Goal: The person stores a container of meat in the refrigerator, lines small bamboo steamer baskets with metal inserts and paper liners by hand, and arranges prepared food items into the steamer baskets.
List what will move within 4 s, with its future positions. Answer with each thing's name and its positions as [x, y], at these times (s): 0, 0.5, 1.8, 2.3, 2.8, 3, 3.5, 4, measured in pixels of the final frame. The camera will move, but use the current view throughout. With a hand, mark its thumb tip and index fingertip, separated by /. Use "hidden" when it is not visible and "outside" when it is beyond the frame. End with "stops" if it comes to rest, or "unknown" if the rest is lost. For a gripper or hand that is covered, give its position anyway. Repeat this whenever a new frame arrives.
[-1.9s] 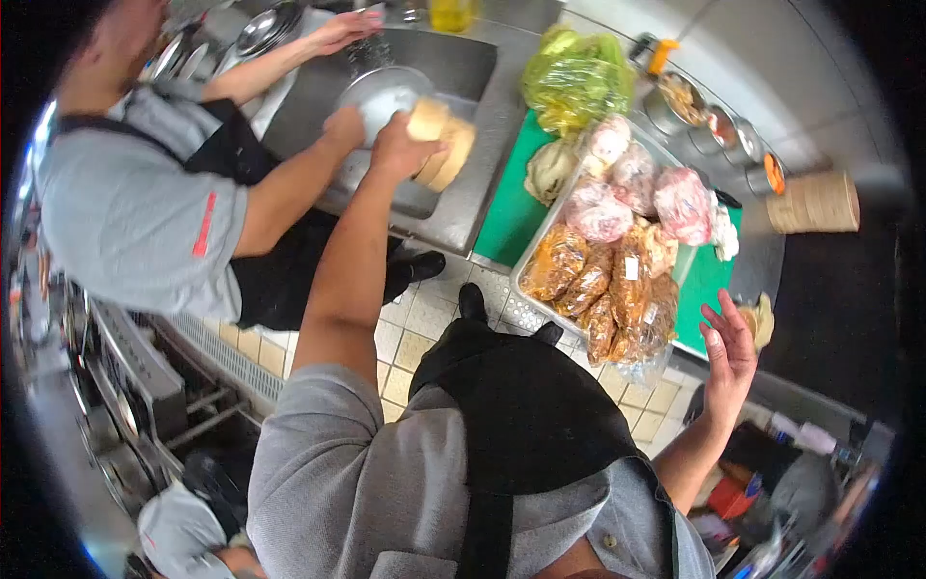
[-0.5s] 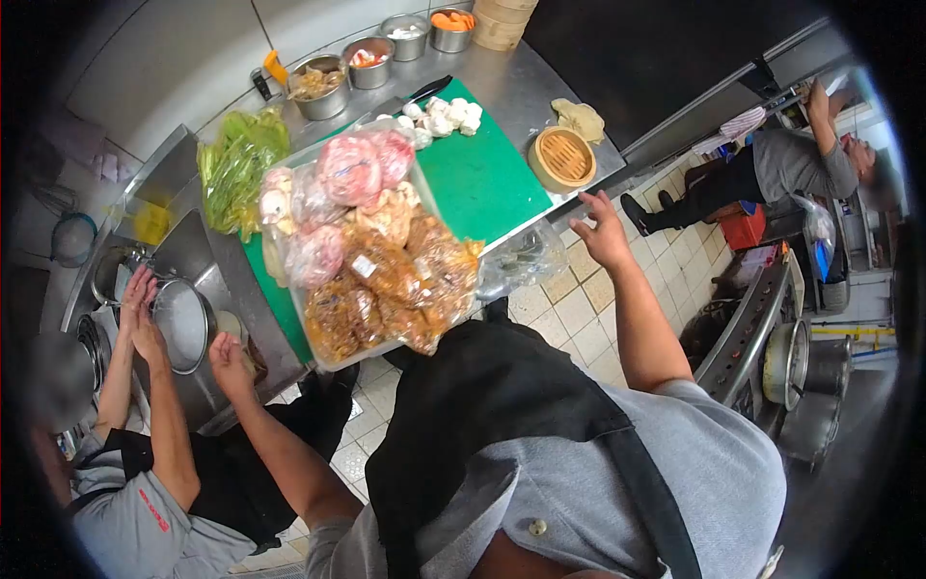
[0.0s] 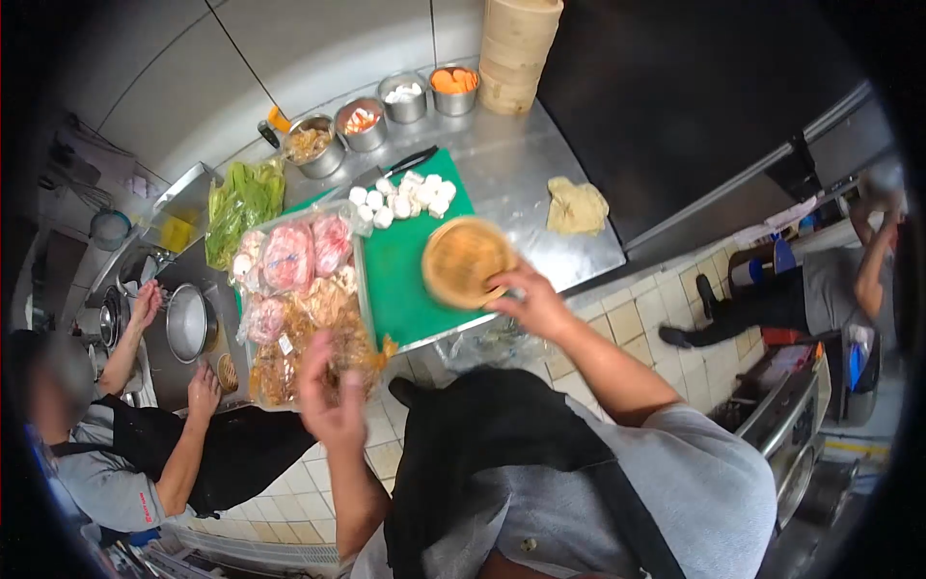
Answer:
brown bamboo steamer basket: [467, 262] [417, 262] [405, 265] [403, 253] stops
pale bamboo steamer basket: [524, 7] [524, 1] [484, 267] [480, 283] [453, 313] [456, 310] [455, 310] [440, 308]
small bamboo steamer basket: hidden [521, 26] hidden [523, 74] [513, 205] [514, 190] [634, 325] [645, 300]
left hand: [350, 371]/[329, 348] [464, 338]/[442, 287] [478, 313]/[461, 287] [467, 309]/[453, 293] [428, 284]/[437, 241] [429, 286]/[429, 238] [436, 282]/[431, 237] [434, 276]/[426, 236]
right hand: [492, 309]/[491, 284] [523, 22]/outside [529, 49]/[545, 14] [528, 104]/[545, 85] [519, 242]/[528, 229] [525, 223]/[534, 209] [634, 358]/[647, 344] [647, 331]/[655, 320]

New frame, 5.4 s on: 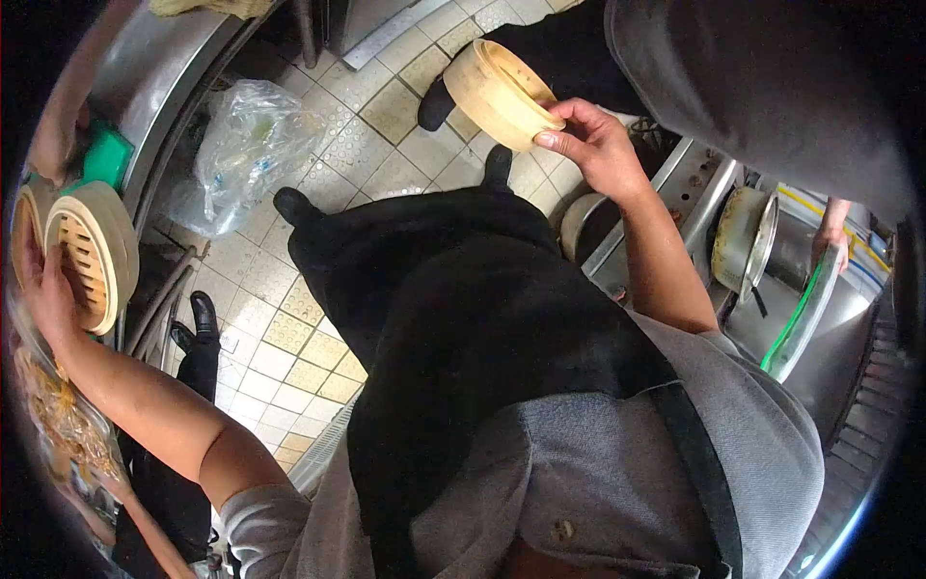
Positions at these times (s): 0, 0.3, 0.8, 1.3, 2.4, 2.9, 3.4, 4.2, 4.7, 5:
plastic container of bagged meat: [65, 427] [65, 427] [65, 427] [65, 427] [65, 427] [65, 427] [65, 427] [40, 395] [41, 384] [41, 384]
pale bamboo steamer basket: [87, 261] [81, 265] [114, 243] [109, 244] [124, 99] hidden hidden hidden hidden hidden
small bamboo steamer basket: [502, 94] [524, 112] [461, 98] [176, 27] outside hidden hidden hidden hidden hidden
right hand: [539, 137]/[542, 120] [560, 160]/[562, 141] [510, 160]/[519, 135] [222, 71]/[229, 25] outside unknown

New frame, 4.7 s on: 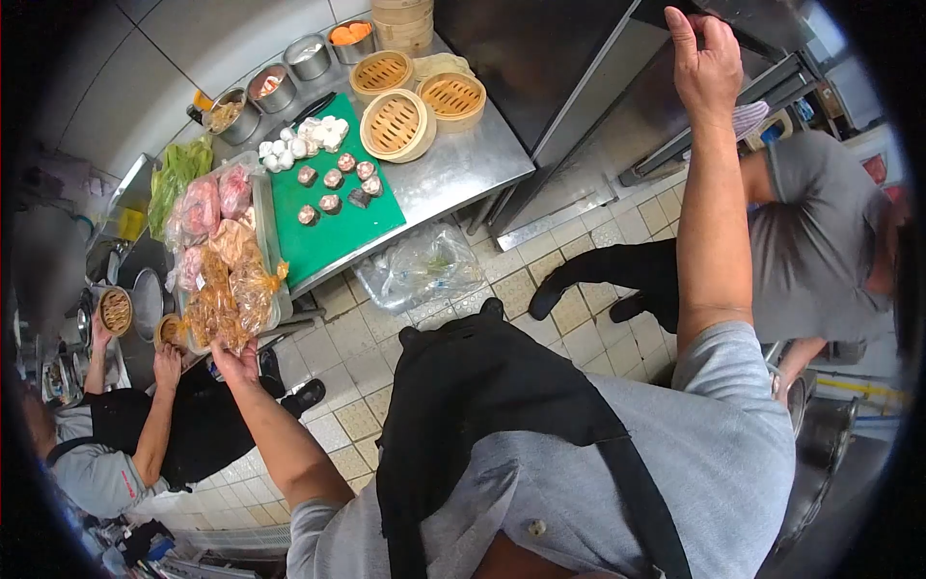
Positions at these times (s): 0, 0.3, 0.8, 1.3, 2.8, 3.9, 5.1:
plastic container of bagged meat: [224, 253] [225, 254] [224, 261] [235, 274] [308, 338] [639, 162] [599, 89]
refrigerator door: [629, 94] [616, 99] [656, 142] [729, 183] stops
left hand: [217, 331]/[222, 318] [218, 333]/[222, 321] [217, 351]/[221, 337] [229, 373]/[238, 352] [281, 420]/[290, 383] [577, 203]/[563, 178] [548, 98]/[552, 107]
right hand: [674, 11]/[694, 31] [702, 40]/[711, 46] [810, 176]/[807, 169] [461, 235]/[469, 204] [387, 353]/[370, 315] [670, 215]/[656, 195] [625, 168]/[616, 164]

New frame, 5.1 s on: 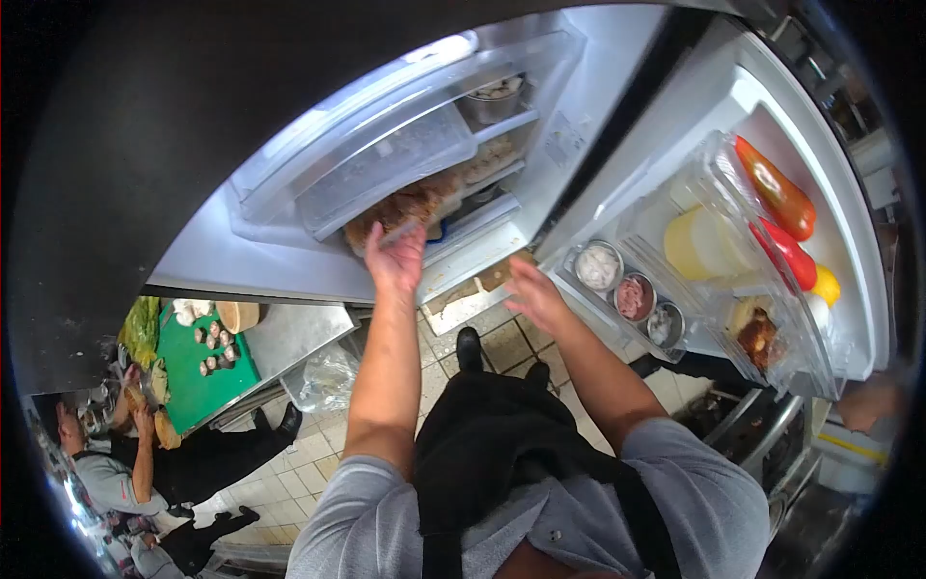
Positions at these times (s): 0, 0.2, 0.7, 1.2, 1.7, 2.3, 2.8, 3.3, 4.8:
plastic container of bagged meat: [405, 214] [409, 206] [389, 226] [389, 226] [389, 226] hidden hidden hidden hidden
refrigerator door: [723, 239] [723, 239] [702, 215] [675, 265] [246, 318] stops
pale bamboo steamer basket: [239, 314] [239, 314] [239, 314] [239, 314] [239, 314] [239, 314] [239, 314] [205, 335] [241, 359]
small bamboo steamer basket: [269, 260] [269, 260] [269, 260] [269, 260] [269, 260] [269, 260] [269, 260] [269, 260] [270, 217]
left hand: [375, 222]/[398, 219] [385, 211]/[399, 213] [414, 415]/[405, 409] [372, 486]/[366, 476] [324, 486]/[320, 478] [310, 504]/[311, 497] [190, 415]/[185, 402] [210, 386]/[185, 369] [249, 398]/[237, 385]
right hand: [514, 281]/[518, 262] [593, 359]/[594, 337] [879, 289]/[886, 258] [864, 320]/[887, 303] outside/[202, 569] [172, 549]/[160, 537] [218, 393]/[195, 373] [221, 366]/[205, 355] [235, 264]/[227, 235]

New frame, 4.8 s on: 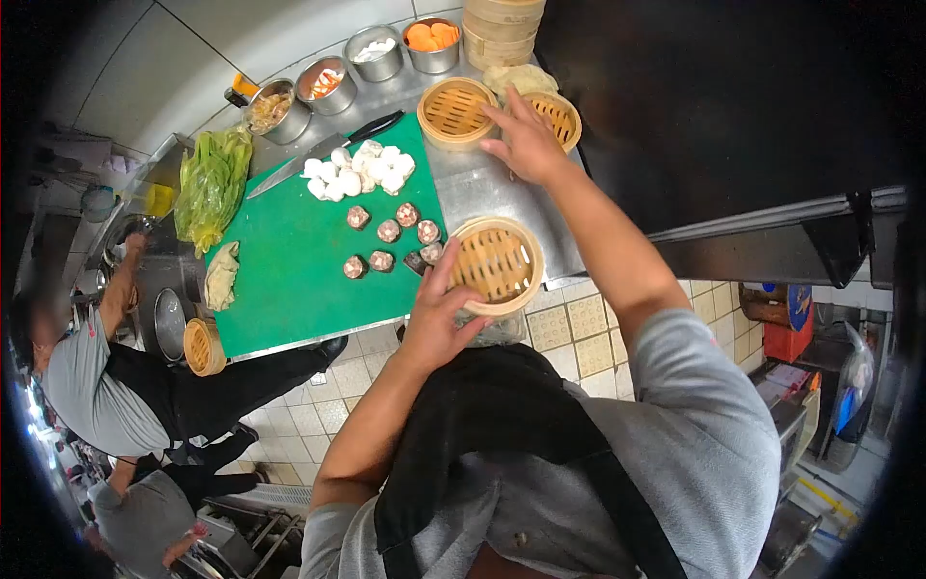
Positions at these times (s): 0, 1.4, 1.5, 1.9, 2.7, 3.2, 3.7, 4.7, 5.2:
pale bamboo steamer basket: [492, 265] [469, 170] stops
wide bamboo steamer basket: hidden [503, 51] [502, 52] [539, 88] [494, 246] stops
left hand: [486, 319]/[478, 299] [448, 278]/[432, 237] [433, 291]/[413, 252] [368, 327]/[343, 298] [328, 293]/[305, 272] [329, 295]/[305, 274] unknown
right hand: [489, 147]/[487, 112] [525, 82]/[534, 48] [524, 63]/[536, 36] [582, 85]/[586, 72] [549, 135]/[569, 92] unknown

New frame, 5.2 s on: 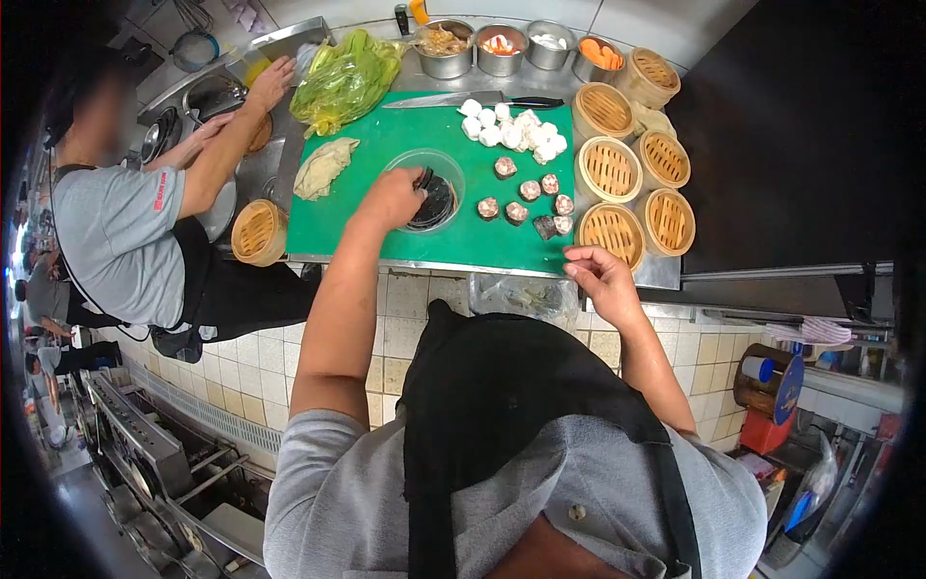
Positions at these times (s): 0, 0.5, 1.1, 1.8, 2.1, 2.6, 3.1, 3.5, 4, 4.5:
wide bamboo steamer basket: [609, 236] [609, 236] [609, 236] [609, 236] [609, 236] [609, 236] [608, 239] [610, 240] [526, 199] [372, 121]
bunch of perforated metal inserts: [431, 203] [437, 201] [430, 211] [501, 239] [533, 258] [515, 269] [477, 263] [473, 279] [360, 369] [314, 423]
left hand: [426, 200]/[421, 184] [445, 207]/[429, 176] [442, 215]/[422, 178] [481, 217]/[478, 207] [517, 252]/[516, 233] [498, 266]/[499, 246] [469, 265]/[464, 252] [460, 286]/[455, 273] [347, 382]/[345, 372] [307, 434]/[303, 426]
right hand: [568, 269]/[567, 256] [547, 274]/[545, 260] [560, 284]/[560, 272] [542, 254]/[530, 238] [557, 249]/[564, 254] [593, 290]/[593, 280] [609, 285]/[612, 266] [608, 282]/[612, 269] [554, 204]/[546, 199] [353, 149]/[365, 129]

